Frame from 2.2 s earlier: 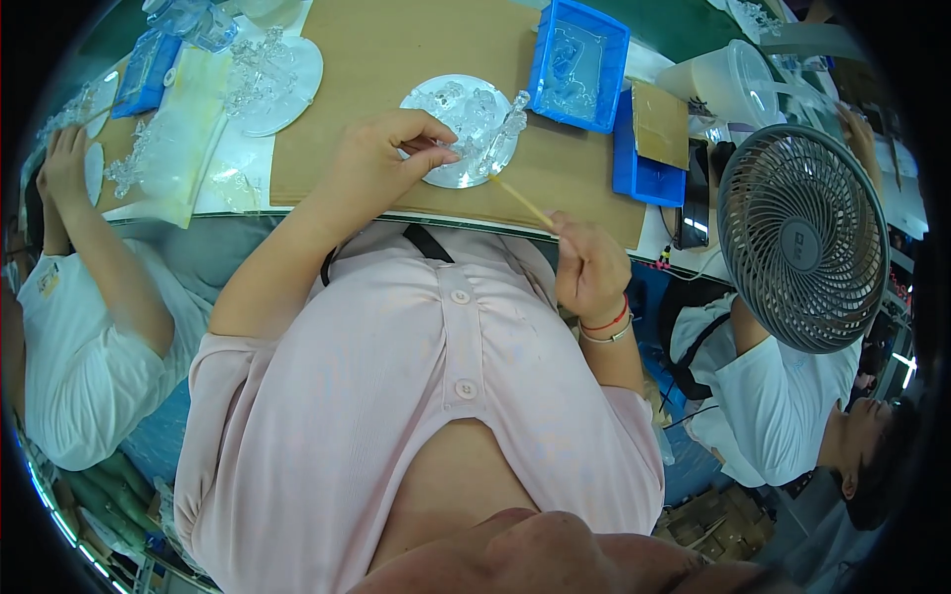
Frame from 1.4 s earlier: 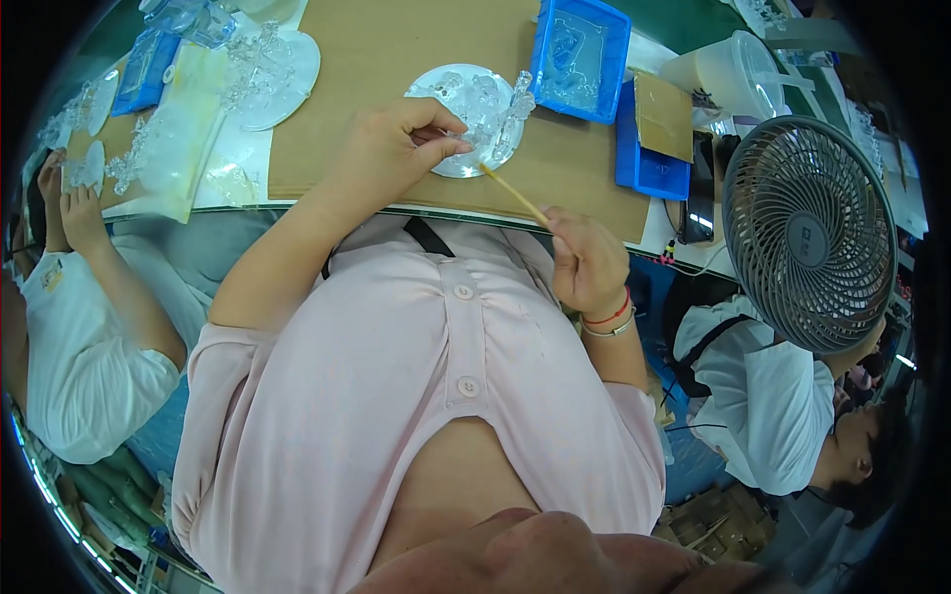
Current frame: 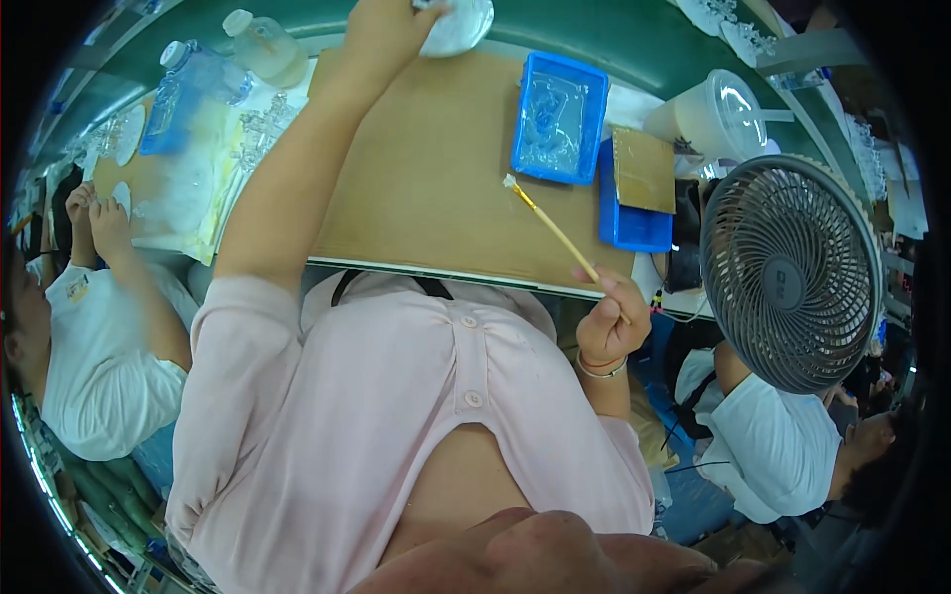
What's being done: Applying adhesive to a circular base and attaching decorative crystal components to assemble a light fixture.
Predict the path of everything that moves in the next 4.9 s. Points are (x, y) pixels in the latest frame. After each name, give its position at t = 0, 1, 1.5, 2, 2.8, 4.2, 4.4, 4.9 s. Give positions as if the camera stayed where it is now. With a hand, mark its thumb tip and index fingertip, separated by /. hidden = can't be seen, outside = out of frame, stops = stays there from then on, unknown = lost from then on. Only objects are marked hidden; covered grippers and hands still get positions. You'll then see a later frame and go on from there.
thin wooden glue stick: (557, 232) (620, 209) (584, 154) (575, 137) (486, 189) (431, 178) (425, 176) (407, 177)
round base with crystal ornaments: (456, 22) (549, 42) stops
round base with crystal ornaments: (270, 126) (359, 171) (381, 178) (404, 172) (406, 176) (389, 180) stops
left hand: (444, 11)/(432, 2) (352, 137)/(338, 115) (391, 147)/(407, 119) (383, 140)/(376, 113) (372, 159)/(369, 132) (380, 152)/(379, 138) stops
right hand: (605, 303)/(603, 276) (657, 257)/(665, 239) (608, 157)/(617, 159) (602, 140)/(611, 141) (508, 194)/(514, 189) (457, 170)/(461, 168) (442, 163)/(447, 164) (425, 210)/(415, 205)

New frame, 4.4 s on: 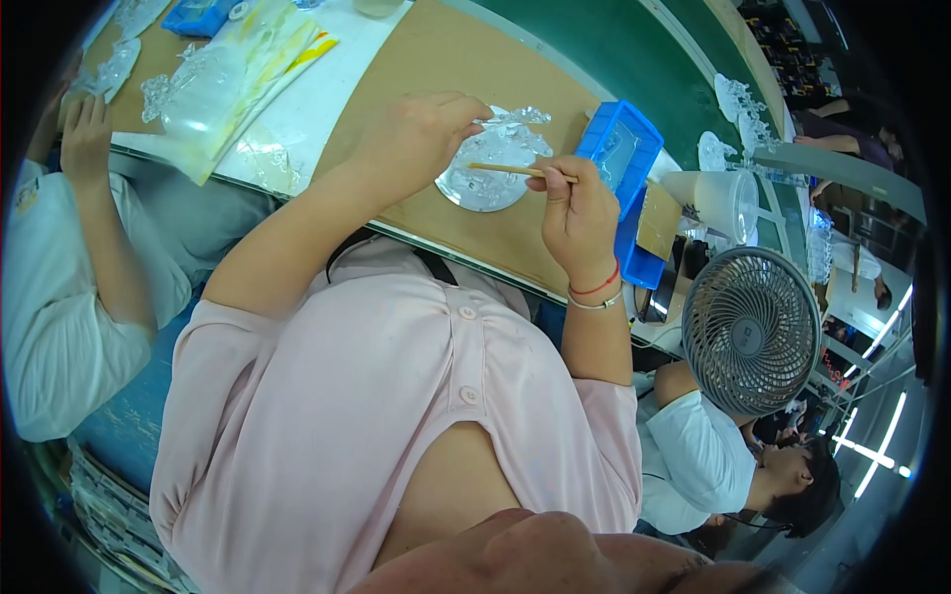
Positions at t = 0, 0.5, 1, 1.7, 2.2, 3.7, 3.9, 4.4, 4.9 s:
thin wooden glue stick: (520, 171) (493, 163) (524, 155) (534, 173) (540, 205) (589, 213) (564, 205) (562, 221) (564, 217)
left hand: (477, 128)/(481, 115) (479, 126)/(487, 113) (481, 114)/(492, 110) (481, 125)/(493, 120) (474, 128)/(490, 123) (458, 112)/(466, 95) (457, 114)/(462, 96) (458, 113)/(463, 95) (459, 120)/(457, 108)
right hand: (546, 168)/(544, 169) (498, 200)/(493, 192) (541, 163)/(545, 159) (541, 177)/(552, 181) (555, 221)/(560, 219) (611, 242)/(609, 229) (585, 218)/(583, 211) (583, 234)/(581, 227) (579, 236)/(576, 233)

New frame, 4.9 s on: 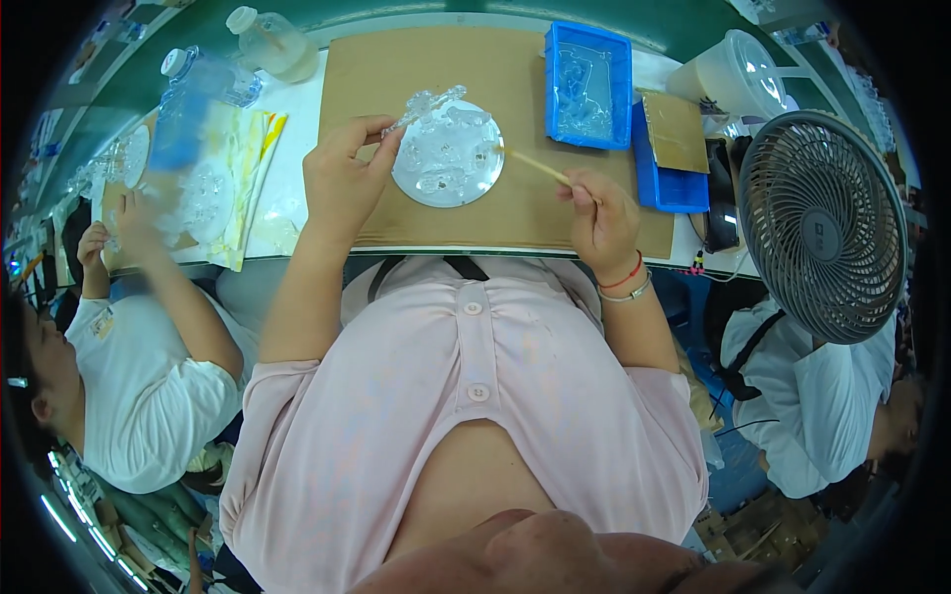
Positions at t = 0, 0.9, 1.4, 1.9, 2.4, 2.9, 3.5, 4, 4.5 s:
thin wooden glue stick: (547, 171) (535, 208) (547, 198) (546, 186) (542, 205) (508, 211) (645, 172) (629, 133) (525, 194)
left hand: (399, 131)/(391, 122) (388, 177)/(432, 107) (419, 205)/(421, 127) (433, 210)/(416, 134) (445, 204)/(417, 134) (456, 202)/(418, 135) (454, 173)/(400, 111) (442, 181)/(393, 99) unknown
right hand: (572, 184)/(569, 182) (566, 220)/(565, 217) (570, 210)/(569, 210) (579, 202)/(576, 201) (570, 226)/(568, 222) (538, 237)/(535, 232) (692, 221)/(684, 194) (658, 167)/(656, 153) (553, 211)/(550, 202)

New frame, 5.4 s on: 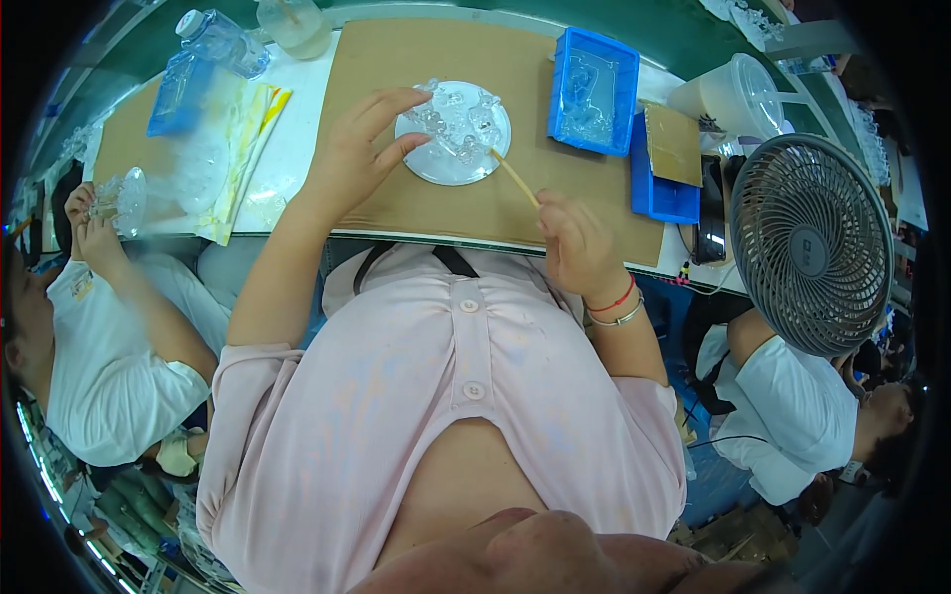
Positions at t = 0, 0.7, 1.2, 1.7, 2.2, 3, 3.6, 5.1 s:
thin wooden glue stick: (519, 181) (502, 196) (624, 133) (594, 182) (533, 171) (499, 210) (506, 210) (503, 216)
round base with crystal ornaments: (453, 132) (434, 141) (456, 133) (450, 131) (457, 131) (450, 143) (451, 150) (457, 154)
left hand: (426, 141)/(426, 96) (420, 157)/(410, 142) (439, 155)/(430, 139) (427, 157)/(424, 112) (432, 159)/(423, 117) (430, 168)/(423, 127) (436, 173)/(433, 156) (441, 179)/(441, 158)
right hand: (549, 219)/(542, 210) (539, 230)/(535, 223) (652, 157)/(653, 149) (639, 213)/(637, 200) (556, 182)/(557, 180) (535, 230)/(529, 225) (535, 234)/(531, 228) (544, 236)/(541, 234)

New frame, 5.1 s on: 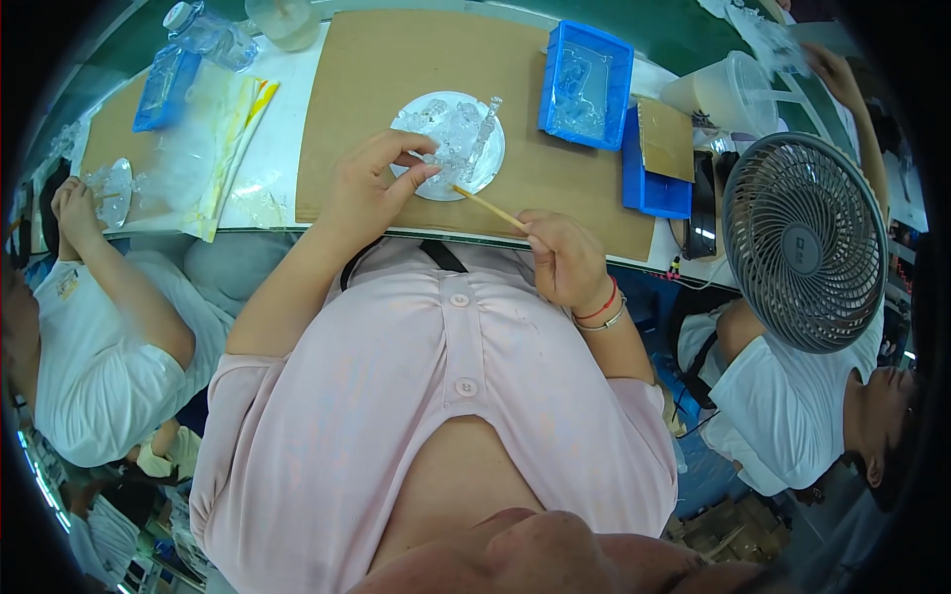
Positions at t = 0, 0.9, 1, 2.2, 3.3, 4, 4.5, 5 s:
thin wooden glue stick: (493, 209) (612, 185) (610, 182) (642, 172) (633, 78) (614, 193) (504, 186) (494, 196)
round base with crystal ornaments: (449, 146) outside outside outside stops
round base with crystal ornaments: (181, 166) (181, 166) (181, 166) (157, 170) (438, 135) (446, 157) stops
left hand: (430, 172)/(430, 149) outside outside (117, 149)/(114, 119) (409, 102)/(404, 75) (415, 131)/(411, 113) (423, 139)/(419, 120) (419, 138)/(419, 120)
right hand: (535, 230)/(532, 228) (663, 267)/(664, 229) (660, 268)/(660, 229) (683, 211)/(687, 198) (653, 74)/(663, 85) (681, 228)/(678, 220) (528, 205)/(538, 205) (522, 215)/(528, 214)

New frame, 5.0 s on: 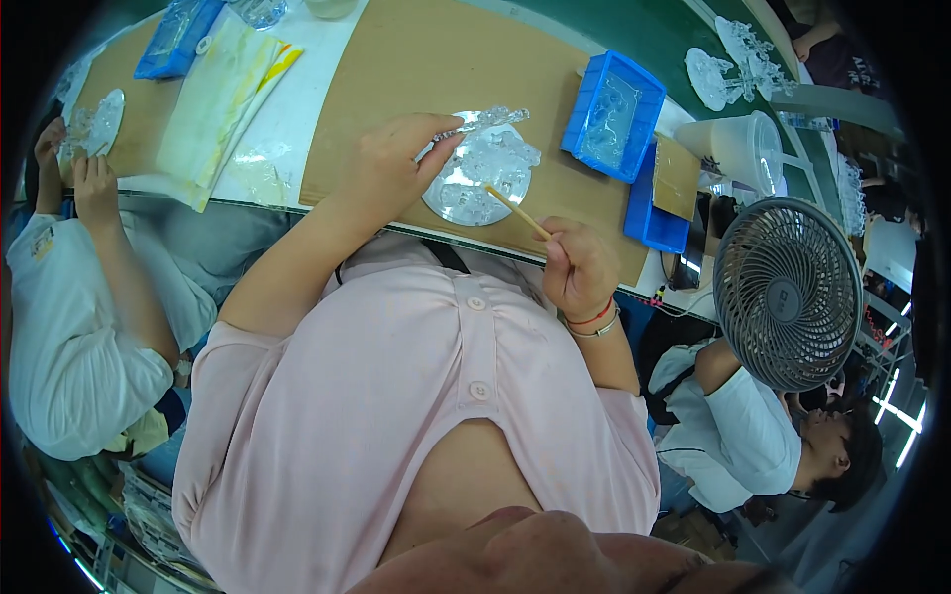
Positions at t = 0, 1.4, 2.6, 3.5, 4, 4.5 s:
thin wooden glue stick: (520, 212) (502, 163) (589, 181) (636, 151) (607, 190) (575, 162)
round base with crystal ornaments: (477, 171) (481, 180) (487, 168) (476, 144) stops
left hand: (452, 139)/(456, 121) (477, 151)/(475, 136) (458, 129)/(461, 116) (429, 102)/(431, 83) (432, 100)/(435, 81) (438, 101)/(437, 86)
right hand: (544, 236)/(551, 235) (521, 171)/(524, 165) (628, 177)/(618, 175) (654, 158)/(653, 155) (632, 207)/(633, 201) (593, 168)/(591, 163)

